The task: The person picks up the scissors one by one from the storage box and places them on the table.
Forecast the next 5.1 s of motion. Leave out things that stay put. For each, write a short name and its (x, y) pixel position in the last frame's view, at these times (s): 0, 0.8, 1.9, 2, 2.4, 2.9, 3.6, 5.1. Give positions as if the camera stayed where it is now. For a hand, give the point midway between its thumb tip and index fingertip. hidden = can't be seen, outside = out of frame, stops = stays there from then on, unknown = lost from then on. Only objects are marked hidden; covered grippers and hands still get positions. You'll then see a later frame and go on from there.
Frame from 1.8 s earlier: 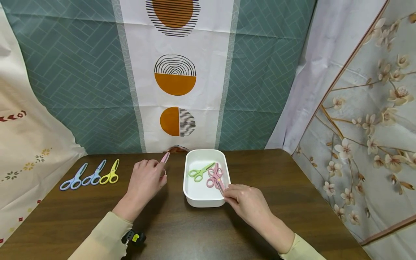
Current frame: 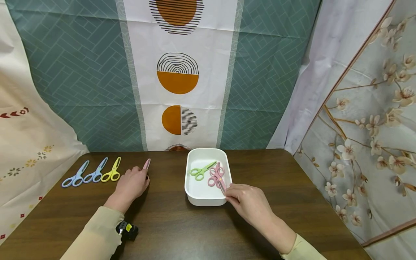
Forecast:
pink scissors: (146, 167) (146, 168) (135, 167) (134, 168) (133, 167) (132, 167) (133, 167) (132, 170)
left hand: (144, 178) (146, 182) (138, 179) (137, 180) (137, 179) (136, 179) (139, 178) (199, 175)

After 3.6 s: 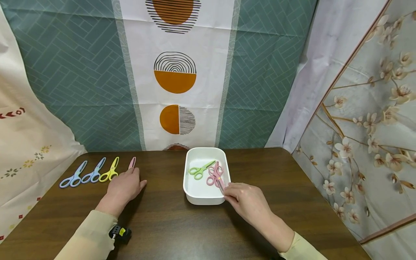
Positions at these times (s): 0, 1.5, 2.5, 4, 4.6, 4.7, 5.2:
left hand: (137, 178) (198, 174) (203, 176) (199, 179) (199, 180) (199, 181) (201, 176)

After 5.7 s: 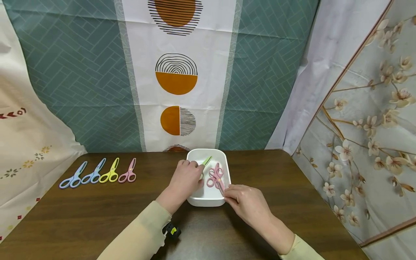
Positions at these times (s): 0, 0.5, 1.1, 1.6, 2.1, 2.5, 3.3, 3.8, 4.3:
green scissors: (203, 165) (199, 161) (187, 156) (176, 153) (170, 158) (166, 162) (162, 166) (161, 168) (157, 168)
left hand: (200, 175) (196, 171) (185, 166) (174, 163) (168, 166) (165, 169) (160, 177) (164, 184) (162, 183)

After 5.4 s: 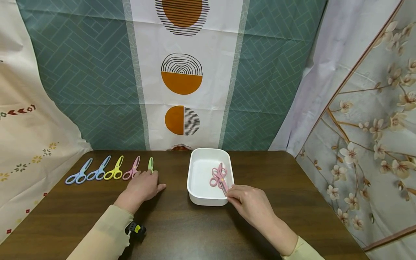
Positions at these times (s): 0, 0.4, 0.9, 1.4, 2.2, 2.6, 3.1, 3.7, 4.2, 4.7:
left hand: (157, 182) (156, 183) (153, 182) (156, 178) (175, 169) (193, 172) (210, 178) (218, 177) (221, 179) (215, 182)

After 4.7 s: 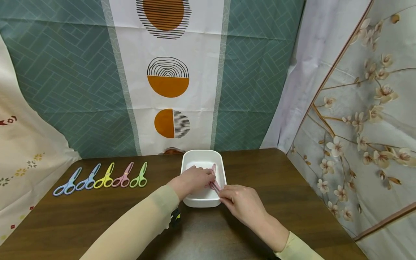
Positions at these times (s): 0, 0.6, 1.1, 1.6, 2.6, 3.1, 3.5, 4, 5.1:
pink scissors: (213, 184) (211, 185) (209, 184) (207, 183) (206, 180) (202, 174) (194, 164) (178, 163) (131, 185)
left hand: (207, 183) (204, 182) (201, 181) (197, 182) (196, 179) (191, 178) (185, 172) (171, 172) (127, 196)

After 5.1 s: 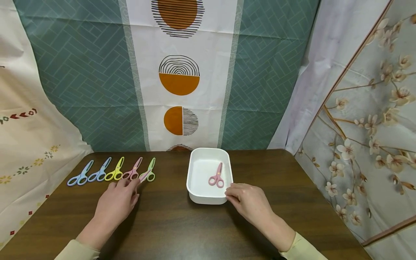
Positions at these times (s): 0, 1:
pink scissors: (141, 178) (115, 187)
left hand: (136, 189) (108, 197)

